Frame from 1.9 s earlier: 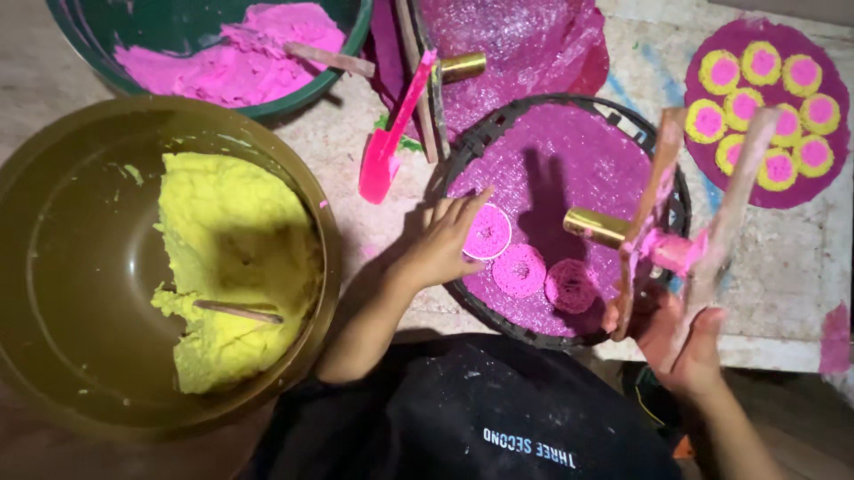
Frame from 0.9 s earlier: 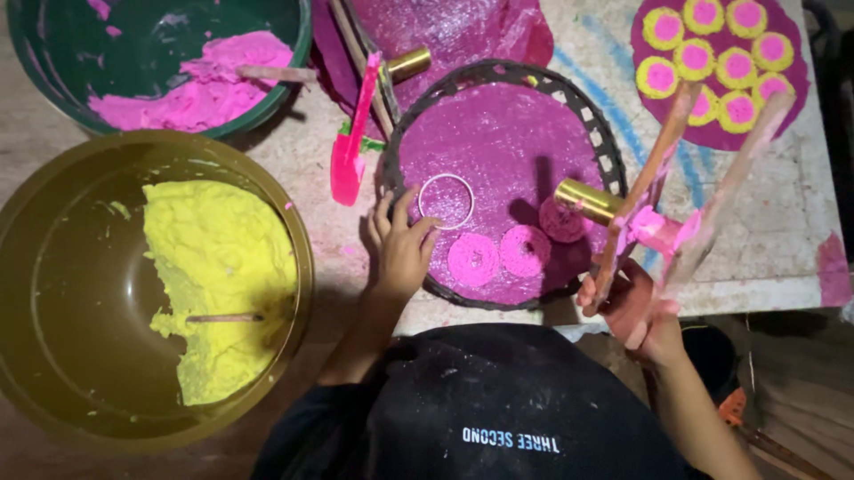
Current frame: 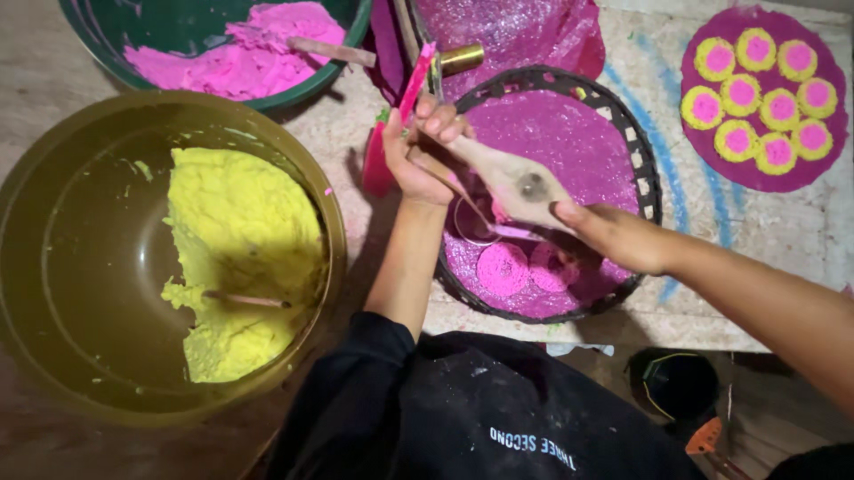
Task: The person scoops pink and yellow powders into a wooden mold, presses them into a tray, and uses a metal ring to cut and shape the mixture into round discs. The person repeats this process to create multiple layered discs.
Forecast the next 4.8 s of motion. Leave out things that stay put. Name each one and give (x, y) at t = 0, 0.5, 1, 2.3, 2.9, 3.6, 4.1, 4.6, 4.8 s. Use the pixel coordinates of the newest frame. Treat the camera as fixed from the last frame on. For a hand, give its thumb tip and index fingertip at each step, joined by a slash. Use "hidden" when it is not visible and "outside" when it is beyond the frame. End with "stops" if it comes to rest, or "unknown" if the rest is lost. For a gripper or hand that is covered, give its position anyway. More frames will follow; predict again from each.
wooden dough press with brass nozzle: (518, 189) (511, 185) (493, 189) (708, 242) (689, 251) (525, 205) (484, 190) (485, 176) (483, 185)
thin metal ring: (479, 220) (479, 220) hidden (494, 167) (471, 198) (476, 209) (480, 217) stops
left hand: (392, 113)/(422, 116) (401, 121)/(418, 125) (383, 115)/(402, 122) (488, 210)/(483, 126) (463, 230)/(468, 219) (393, 126)/(444, 133) (363, 139)/(395, 158) (362, 109)/(395, 132) (366, 122)/(398, 144)
right hand: (566, 205)/(564, 251) (544, 201)/(553, 220) (525, 205)/(532, 233) (743, 316)/(668, 258) (721, 317)/(650, 279) (565, 205)/(565, 257) (516, 193)/(535, 221) (514, 185)/(521, 194) (516, 189)/(526, 209)

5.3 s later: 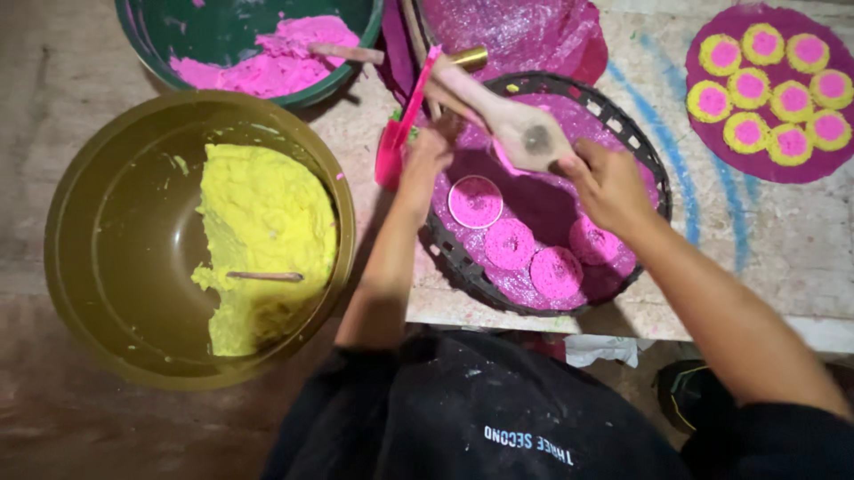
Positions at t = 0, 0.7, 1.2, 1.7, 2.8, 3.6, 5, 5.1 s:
wooden dough press with brass nozzle: (524, 139) (686, 203) (518, 415) (400, 441) (272, 225) (193, 174) (65, 167) (112, 161)
thin metal ring: (475, 201) (507, 136) (496, 133) stops
wooden spatula coated in pink dough: (346, 53) (346, 53) (346, 53) (346, 53) (346, 53) (306, 52) (284, 58) (277, 93)
left hand: (442, 141)/(448, 130) (544, 181)/(526, 74) (538, 435)/(545, 398) (377, 442)/(398, 399) (269, 280)/(283, 252) (221, 219)/(221, 210) (81, 173)/(63, 154) (121, 168)/(103, 145)
right hand: (563, 158)/(571, 167) (685, 258)/(635, 258) (597, 403)/(597, 346) (502, 455)/(520, 400) (308, 228)/(255, 256) (312, 58)/(304, 31) (301, 54)/(275, 50) (282, 82)/(262, 88)

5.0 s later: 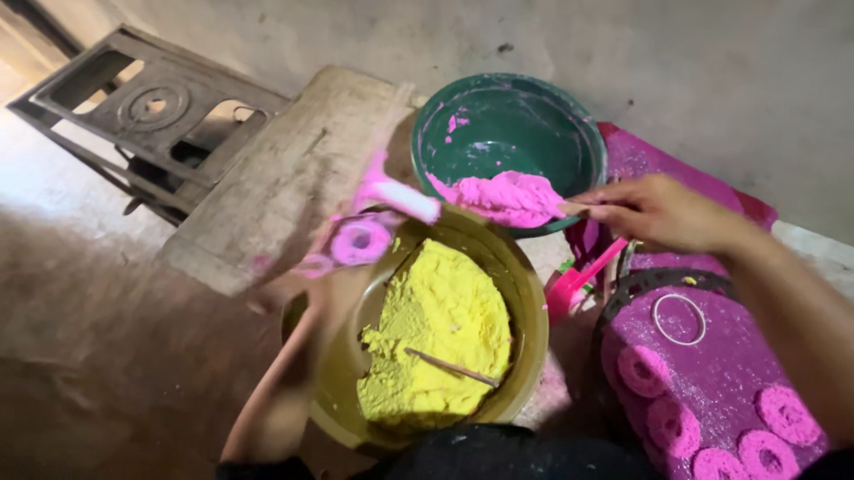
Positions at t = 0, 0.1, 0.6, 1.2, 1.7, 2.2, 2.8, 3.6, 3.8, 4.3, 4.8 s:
wooden dough press with brass nozzle: (367, 224) (408, 235) (447, 295) (394, 262) (433, 298) (403, 255) (386, 234) (310, 224) (471, 261) outside (775, 478)
wooden spatula coated in pink dough: (547, 207) (548, 234) (493, 322) (499, 302) (458, 280) (421, 259) (441, 297) (536, 182) (539, 189) (547, 207) (547, 207)
left hand: (375, 232)/(370, 215) (414, 243)/(407, 221) (450, 313)/(452, 303) (417, 296)/(414, 276) (443, 320)/(446, 291) (399, 264)/(382, 237) (391, 232)/(358, 195) (355, 264)/(349, 247) (470, 333)/(475, 322) outside/(666, 470) outside/(725, 462)
right hand: (594, 219)/(566, 206) (597, 240)/(566, 235) (552, 352)/(515, 320) (594, 353)/(553, 311) (498, 335)/(490, 318) (489, 327)/(467, 283) (472, 332)/(461, 302) (549, 198)/(544, 187) (581, 230)/(571, 150) outside outside/(823, 477)

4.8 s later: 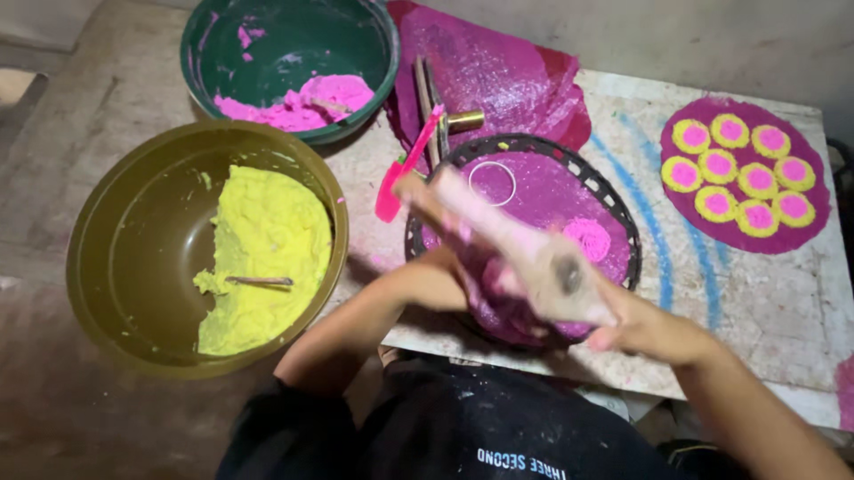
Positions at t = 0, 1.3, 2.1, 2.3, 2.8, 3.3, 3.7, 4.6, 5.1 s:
wooden dough press with brass nozzle: (534, 273) (616, 262) (511, 229) (508, 210) (472, 206) (480, 202) (477, 216) (616, 247) (685, 266)
thin metal ring: (491, 184) (464, 241) (449, 235) (449, 235) (449, 235) (449, 235) (453, 237) (464, 240) (524, 227)
round black tray with purple liner: (523, 240) (518, 234) (512, 220) stops
left hand: (492, 309)/(512, 277) (456, 267)/(462, 261) (413, 180)/(427, 157) (408, 169)/(418, 140) (371, 162)/(390, 149) (386, 144)/(408, 140) (390, 159)/(407, 157) (460, 274)/(468, 205) (518, 257)/(532, 186)
right hand: (578, 341)/(565, 258) (593, 341)/(601, 308) (570, 243)/(545, 289) (558, 225)/(549, 276) (514, 224)/(531, 266) (508, 225)/(522, 252) (510, 235)/(520, 274) (655, 293)/(596, 267) (719, 326)/(653, 278)

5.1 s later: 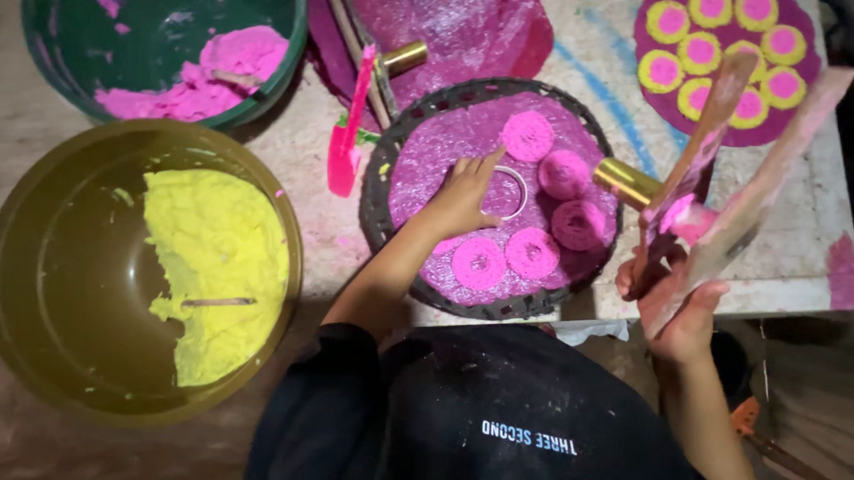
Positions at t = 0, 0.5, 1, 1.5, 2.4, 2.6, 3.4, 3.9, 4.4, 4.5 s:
wooden dough press with brass nozzle: (687, 220) (650, 227) (538, 164) (542, 162) (548, 141) (579, 131) (687, 212) (589, 201) (371, 418) (351, 440)
thin metal ring: (500, 193) (518, 196) (511, 200) (511, 200) (511, 200) (513, 198) (465, 164) (465, 181) stops
left hand: (499, 225)/(501, 143) (523, 179)/(515, 127) (413, 97)/(446, 107) (438, 98)/(455, 110) (457, 105)/(485, 88) (505, 206)/(506, 138) (466, 196)/(470, 143) (468, 238)/(469, 180) (375, 436)/(388, 382) (350, 417)/(340, 403)
right hand: (733, 291)/(651, 234) (690, 279)/(631, 260) (578, 179)/(591, 233) (572, 178)/(589, 204) (582, 160)/(595, 173) (617, 165)/(603, 184) (723, 279)/(650, 244) (602, 274)/(588, 251) (437, 463)/(424, 377) outside/(407, 421)

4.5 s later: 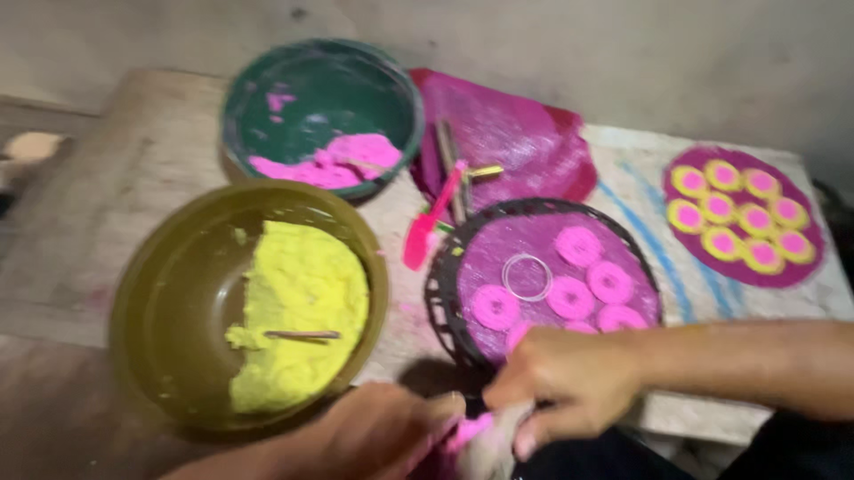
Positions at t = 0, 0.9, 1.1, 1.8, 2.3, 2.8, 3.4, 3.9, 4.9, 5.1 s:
wooden dough press with brass nozzle: (460, 440) (183, 142) (207, 138) (218, 128) (220, 179) (244, 266) (185, 266) (190, 240) (193, 235) (353, 260)
wooden spatula coated in pink dough: (358, 164) (358, 164) (345, 168) (340, 161) (302, 143) (278, 272) (244, 268) (199, 253) (231, 164) (231, 164)
left hand: (447, 432)/(433, 424) (219, 172)/(233, 169) (232, 157)/(236, 156) (246, 146)/(247, 148) (242, 168)/(226, 140) (285, 277)/(280, 250) (220, 260)/(200, 227) (205, 259)/(165, 229) (225, 289)/(228, 272) (351, 323)/(365, 293)
right hand: (521, 456)/(520, 419) (317, 148)/(326, 134) (355, 163)/(364, 165) (347, 164)/(349, 166) (327, 131)/(313, 136) (351, 269)/(315, 246) (326, 273)/(310, 263) (305, 282)/(268, 252) (324, 159)/(322, 105) (358, 216)/(335, 156)

